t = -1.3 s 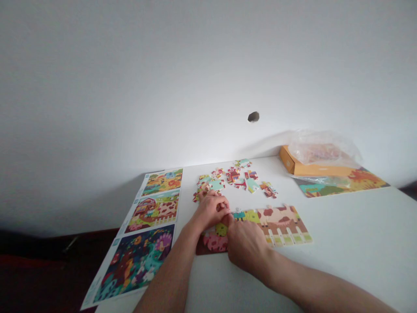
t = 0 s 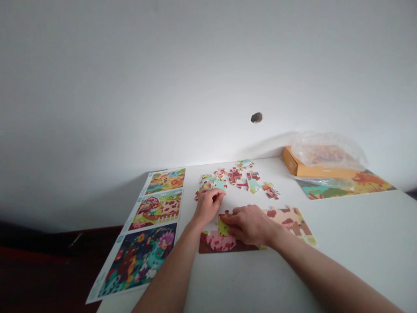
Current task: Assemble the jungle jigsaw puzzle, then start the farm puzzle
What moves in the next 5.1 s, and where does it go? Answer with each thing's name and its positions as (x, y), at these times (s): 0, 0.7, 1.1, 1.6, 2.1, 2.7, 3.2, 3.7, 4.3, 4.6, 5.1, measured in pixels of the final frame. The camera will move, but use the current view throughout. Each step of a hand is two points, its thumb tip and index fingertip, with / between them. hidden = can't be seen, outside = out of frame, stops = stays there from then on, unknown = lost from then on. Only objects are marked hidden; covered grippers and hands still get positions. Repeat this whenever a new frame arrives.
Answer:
partly assembled farm puzzle: (258, 229) (260, 232) (260, 232) (260, 232) (260, 232) (260, 232) (261, 232) (266, 229) stops
mint puzzle piece with red stripe: (255, 185) (255, 185) (246, 186) (246, 188) (242, 187) (227, 206) (222, 201) (223, 208) (216, 221) (217, 220) (245, 191)
left hand: (223, 194)/(226, 196) (210, 189)/(203, 184) (211, 192)/(208, 185) (195, 185)/(195, 179) (214, 187)/(215, 181) (224, 197)/(219, 201) (217, 193)/(219, 192) (220, 199)/(221, 201) (208, 189)/(211, 195) (205, 188)/(209, 194) (217, 192)/(218, 186)
right hand: (232, 230)/(231, 226) (248, 194)/(252, 182) (247, 193)/(248, 190) (247, 193)/(247, 185) (246, 190)/(244, 185) (234, 200)/(230, 196) (228, 229)/(228, 193) (228, 220)/(224, 196) (225, 217)/(217, 215) (226, 214)/(217, 211) (253, 192)/(250, 181)

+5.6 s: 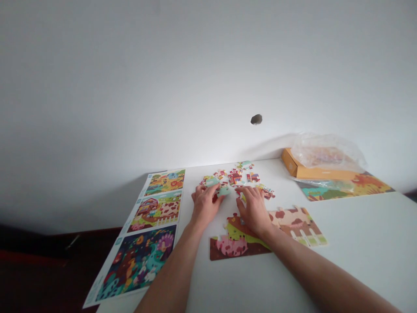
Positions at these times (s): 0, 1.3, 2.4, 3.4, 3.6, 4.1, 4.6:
mint green puzzle piece: (223, 190) (220, 220) (230, 200) (238, 192) stops
peach and lime puzzle piece: hidden (203, 191) hidden (204, 189) (209, 193) (226, 206) (223, 204)
left hand: (221, 195)/(221, 186) (223, 204)/(224, 209) (207, 191)/(211, 194) (204, 188)/(203, 183) (208, 188)/(208, 187) (220, 199)/(220, 203) (216, 198)/(218, 200)
right hand: (241, 198)/(235, 191) (227, 212)/(226, 213) (237, 200)/(235, 197) (227, 221)/(226, 206) (229, 212)/(228, 202) (230, 200)/(233, 209) (232, 202)/(229, 196)

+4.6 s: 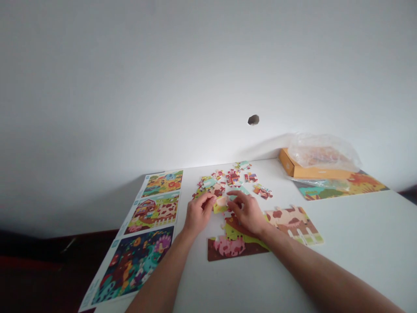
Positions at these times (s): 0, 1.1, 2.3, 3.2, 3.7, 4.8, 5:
peach and lime puzzle piece: (221, 204) (217, 209) (216, 226) stops
left hand: (214, 199)/(216, 201) (212, 202)/(212, 208) (215, 222)/(211, 222) (220, 226)/(212, 221) (221, 239)/(213, 220) (221, 227)/(211, 223) (219, 227)/(211, 223)
right hand: (230, 202)/(227, 197) (227, 208)/(221, 200) (229, 227)/(223, 220) (223, 226)/(225, 221) (224, 225)/(226, 221) (223, 227)/(221, 220) (223, 228)/(222, 220)

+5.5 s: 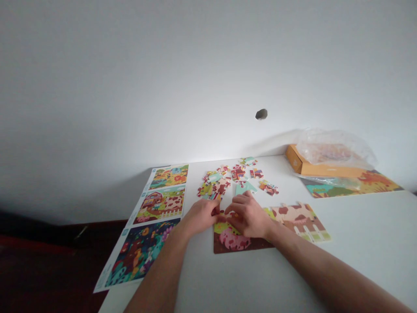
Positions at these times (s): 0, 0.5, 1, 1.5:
partly assembled farm puzzle: (270, 226) (270, 226) (270, 226) (253, 233)
left hand: (222, 216)/(217, 216) (222, 216)/(218, 214) (220, 213)/(225, 215) (238, 233)/(236, 216)
right hand: (229, 221)/(227, 217) (230, 236)/(236, 237) (253, 224)/(243, 217) (249, 229)/(247, 212)

